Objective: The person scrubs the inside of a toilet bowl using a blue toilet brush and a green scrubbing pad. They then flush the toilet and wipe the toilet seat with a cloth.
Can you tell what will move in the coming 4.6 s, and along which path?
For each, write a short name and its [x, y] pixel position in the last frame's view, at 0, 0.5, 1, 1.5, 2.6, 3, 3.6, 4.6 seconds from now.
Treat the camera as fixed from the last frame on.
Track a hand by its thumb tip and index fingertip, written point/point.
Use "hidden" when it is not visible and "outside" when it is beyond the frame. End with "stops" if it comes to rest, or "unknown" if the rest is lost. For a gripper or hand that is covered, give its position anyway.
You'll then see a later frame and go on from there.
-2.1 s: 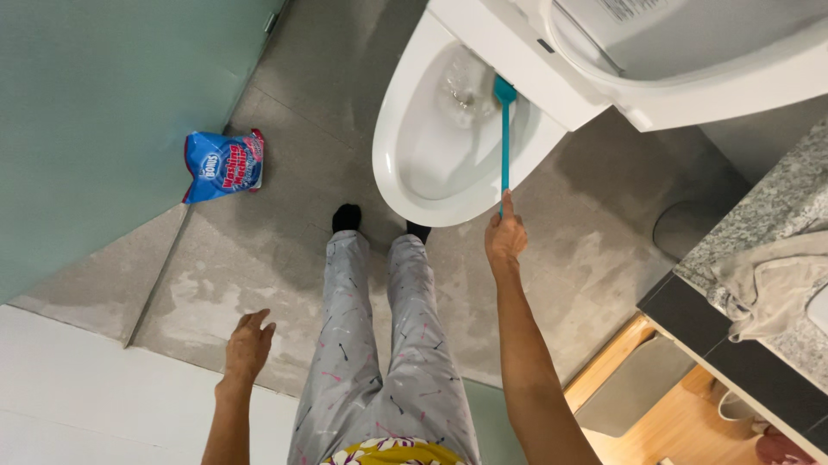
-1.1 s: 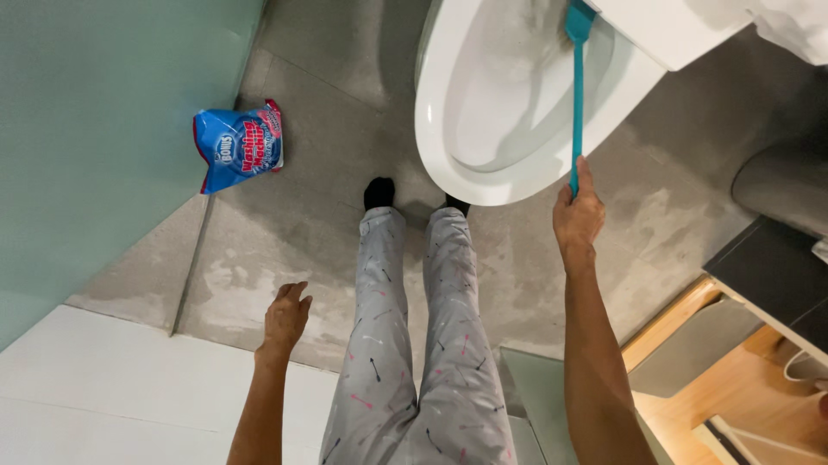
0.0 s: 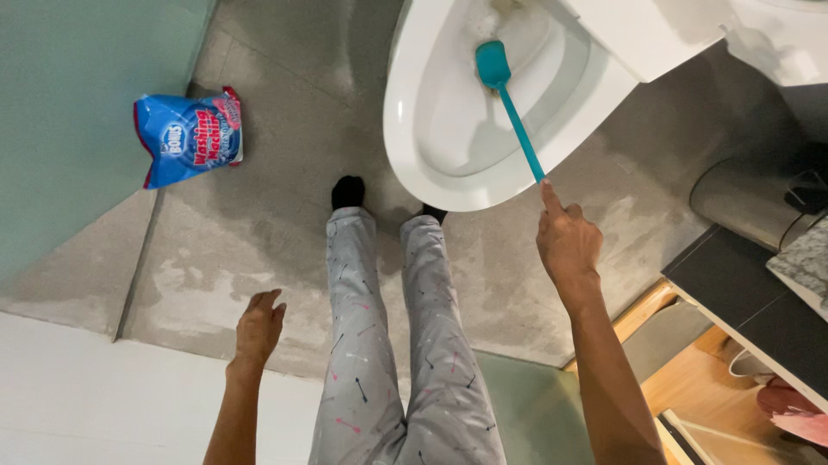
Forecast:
teal toilet brush: [514, 116] [509, 49] [499, 73] [492, 87] [522, 94] [519, 126] [501, 132] [487, 116]
left hand: [282, 306]/[277, 292] [307, 308]/[302, 294] [280, 305]/[275, 290] [262, 304]/[256, 289] [285, 294]/[280, 278] [255, 298]/[250, 281] [261, 290]/[258, 274] [379, 228]/[385, 206]
right hand: [545, 215]/[546, 183] [517, 135]/[525, 101] [498, 160]/[510, 123] [483, 171]/[500, 136] [507, 188]/[523, 151] [492, 241]/[513, 208] [490, 232]/[505, 197] [442, 202]/[461, 171]

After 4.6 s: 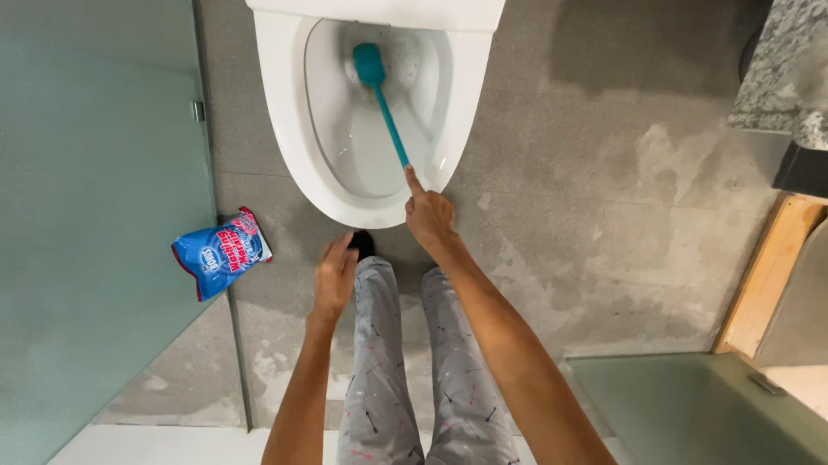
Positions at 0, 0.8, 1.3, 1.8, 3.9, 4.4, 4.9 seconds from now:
teal toilet brush: [388, 116] [395, 104] [366, 127] [663, 74] outside stops
grey-beige cloth: [812, 129] [812, 129] [812, 129] [812, 129] [812, 129] outside outside
left hand: [353, 253]/[350, 233] [309, 262]/[304, 244] [283, 271]/[274, 250] [318, 274]/[305, 254] unknown
right hand: [411, 205]/[409, 170] [456, 212]/[443, 182] [435, 216]/[412, 182] [661, 318]/[715, 298] outside [776, 133]/outside [762, 158]/outside

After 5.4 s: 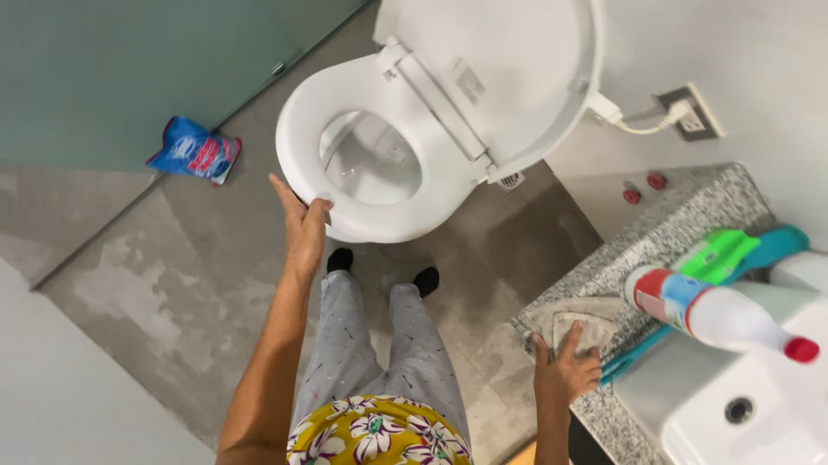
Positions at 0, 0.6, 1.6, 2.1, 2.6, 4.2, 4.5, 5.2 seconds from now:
grey-beige cloth: [578, 328] [609, 338] [451, 175] [455, 199] [303, 155] [508, 49] [579, 44] [618, 82]
white toilet seat: [373, 152] [372, 172] [391, 164] stops
white toilet lid: [505, 65] [505, 65] [505, 65] [505, 65] [505, 65] [505, 65] [529, 22] [561, 53]
left hand: [327, 204]/[286, 168] [308, 230]/[295, 211] [321, 209]/[294, 192] [317, 207]/[295, 189] [313, 221]/[293, 203] outside outside outside
right hand: [536, 341]/[579, 326] [561, 329]/[591, 324] [413, 181]/[412, 159] [432, 198]/[420, 174] [306, 152]/[300, 141] [477, 45]/[485, 21] [520, 20]/outside [596, 49]/[630, 12]

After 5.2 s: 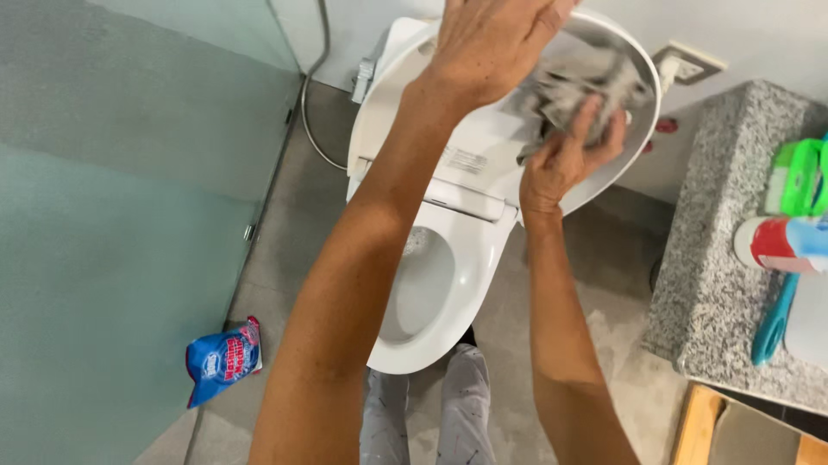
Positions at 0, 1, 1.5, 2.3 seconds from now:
grey-beige cloth: [580, 93] [432, 171] [613, 369] [443, 228]
white toilet lid: [505, 110] [504, 109] [444, 276] [391, 313]
left hand: [557, 18]/[562, 7] [547, 30]/[542, 38] [463, 324]/[420, 297] [320, 439]/[340, 415]
right hand: [563, 138]/[584, 101] [429, 181]/[416, 171] [617, 375]/[620, 354] [444, 246]/[432, 224]

